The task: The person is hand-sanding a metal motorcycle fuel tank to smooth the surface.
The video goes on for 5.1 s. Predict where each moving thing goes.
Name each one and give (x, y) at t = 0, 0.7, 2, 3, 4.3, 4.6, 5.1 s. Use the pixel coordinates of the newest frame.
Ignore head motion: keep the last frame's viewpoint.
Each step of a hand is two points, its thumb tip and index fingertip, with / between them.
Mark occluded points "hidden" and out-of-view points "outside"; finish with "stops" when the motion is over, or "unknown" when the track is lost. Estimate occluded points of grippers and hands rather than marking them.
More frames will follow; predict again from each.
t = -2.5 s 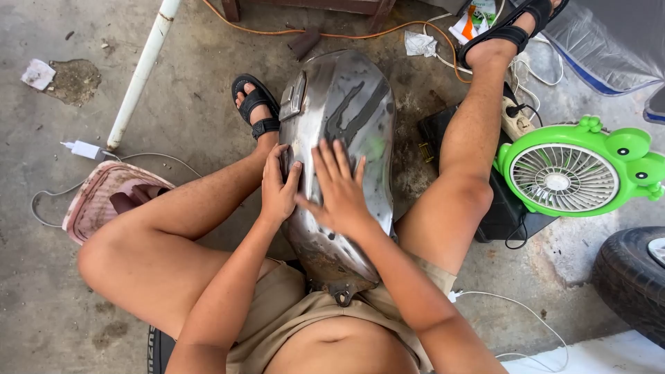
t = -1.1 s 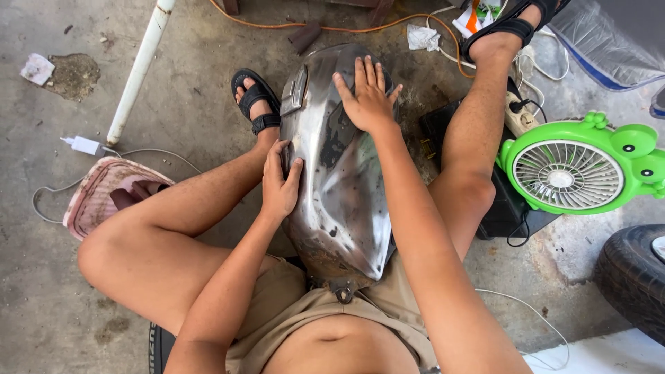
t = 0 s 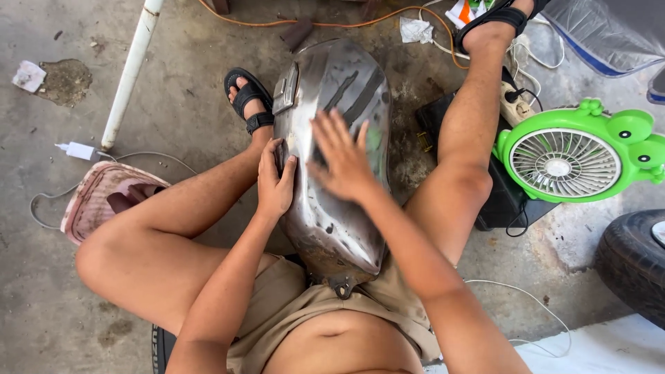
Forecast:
right hand: (304, 160)/(311, 119) (324, 124)/(326, 81) (317, 139)/(308, 91) (307, 134)/(310, 87) (318, 129)/(326, 82) (351, 75)/(358, 53) (296, 166)/(289, 118)

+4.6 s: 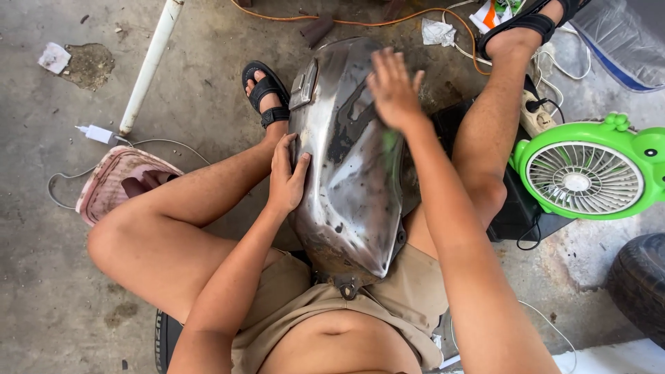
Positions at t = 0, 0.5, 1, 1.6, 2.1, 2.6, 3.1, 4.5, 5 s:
small maroon sandpaper piece: hidden hidden hidden hidden hidden hidden (340, 189) (355, 108) (344, 172)
right hand: (369, 72)/(378, 50) (310, 161)/(305, 113) (319, 145)/(324, 92) (364, 61)/(376, 42) (299, 217)/(311, 161) (305, 191)/(319, 143) (301, 245)/(316, 189) (320, 127)/(339, 93) (309, 206)/(327, 165)

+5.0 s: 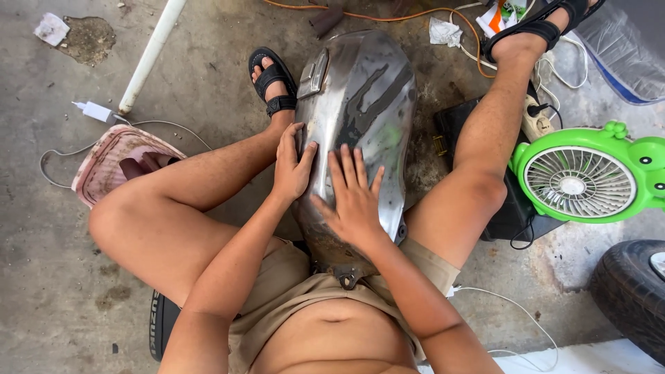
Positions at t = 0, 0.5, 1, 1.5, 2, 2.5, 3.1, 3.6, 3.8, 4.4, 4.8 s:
small maroon sandpaper piece: (348, 163) (348, 158) (350, 170) (349, 162) (351, 159) (350, 170) (352, 154) (350, 158) (355, 134) (348, 166) (351, 124)
right hand: (311, 194)/(331, 155) (302, 194)/(332, 151) (304, 209)/(334, 164) (304, 195)/(334, 152) (301, 194)/(334, 151) (302, 209)/(334, 165) (306, 182)/(333, 143) (303, 188)/(332, 149) (310, 160)/(338, 124) (335, 180)/(331, 156) (336, 136)/(336, 111)

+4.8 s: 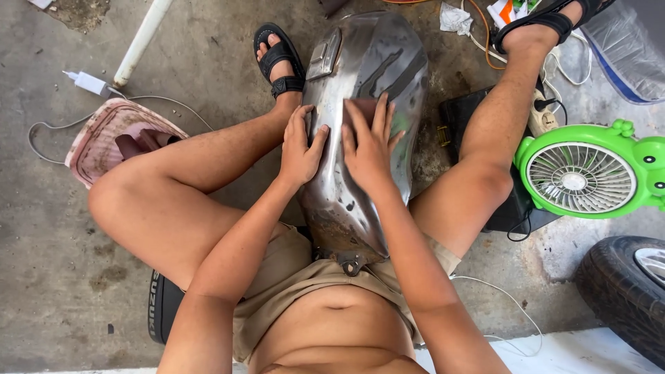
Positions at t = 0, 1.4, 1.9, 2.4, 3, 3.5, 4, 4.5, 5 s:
small maroon sandpaper piece: (361, 113) (372, 111) (360, 137) (366, 125) (357, 134) (364, 112) (372, 82) (374, 109) (379, 99)
left hand: (325, 122)/(314, 103) (328, 123)/(315, 104) (327, 123)/(315, 103) (328, 123)/(315, 104) (328, 122)/(315, 102) (321, 122)/(314, 103) (321, 122)/(313, 103) (322, 125)/(311, 105) (342, 142)/(310, 105)
right hand: (344, 125)/(346, 99) (352, 117)/(357, 91) (342, 148)/(344, 121) (346, 132)/(348, 108) (339, 147)/(341, 123) (345, 123)/(346, 100) (357, 90)/(357, 69) (362, 121)/(359, 98) (365, 108)/(365, 86)

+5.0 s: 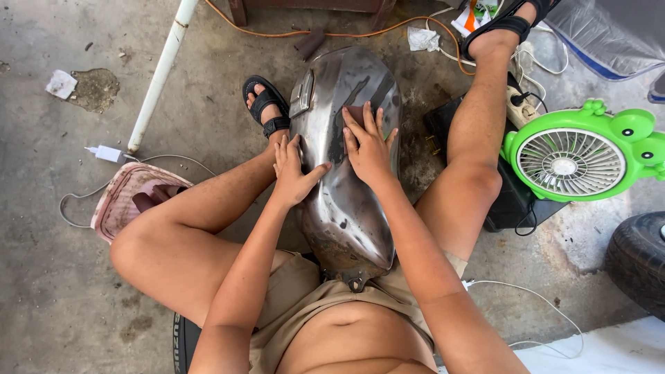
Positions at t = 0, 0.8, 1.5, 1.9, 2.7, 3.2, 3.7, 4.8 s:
small maroon sandpaper piece: (357, 118) (350, 138) (349, 129) (358, 114) (349, 157) (361, 133) (373, 116) (357, 112)
left hand: (329, 164)/(297, 136) (299, 149)/(294, 134) stops
right hand: (346, 129)/(343, 109) (313, 155)/(333, 123) (307, 157)/(333, 115) (321, 129)/(342, 98) (310, 187)/(334, 145) (321, 155)/(347, 118) (328, 127)/(362, 101) (311, 127)/(343, 93)

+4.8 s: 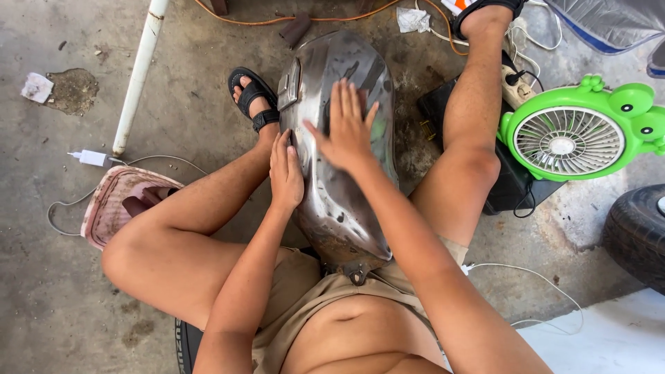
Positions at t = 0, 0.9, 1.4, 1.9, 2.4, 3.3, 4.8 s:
small maroon sandpaper piece: (351, 102) (331, 142) (332, 136) (334, 144) (332, 144) (343, 114) (355, 83)
right hand: (304, 120)/(335, 83) (284, 181)/(313, 132) (291, 171)/(314, 126) (293, 185)/(317, 137) (289, 186)/(315, 137) (296, 141)/(325, 99) (311, 96)/(344, 64)

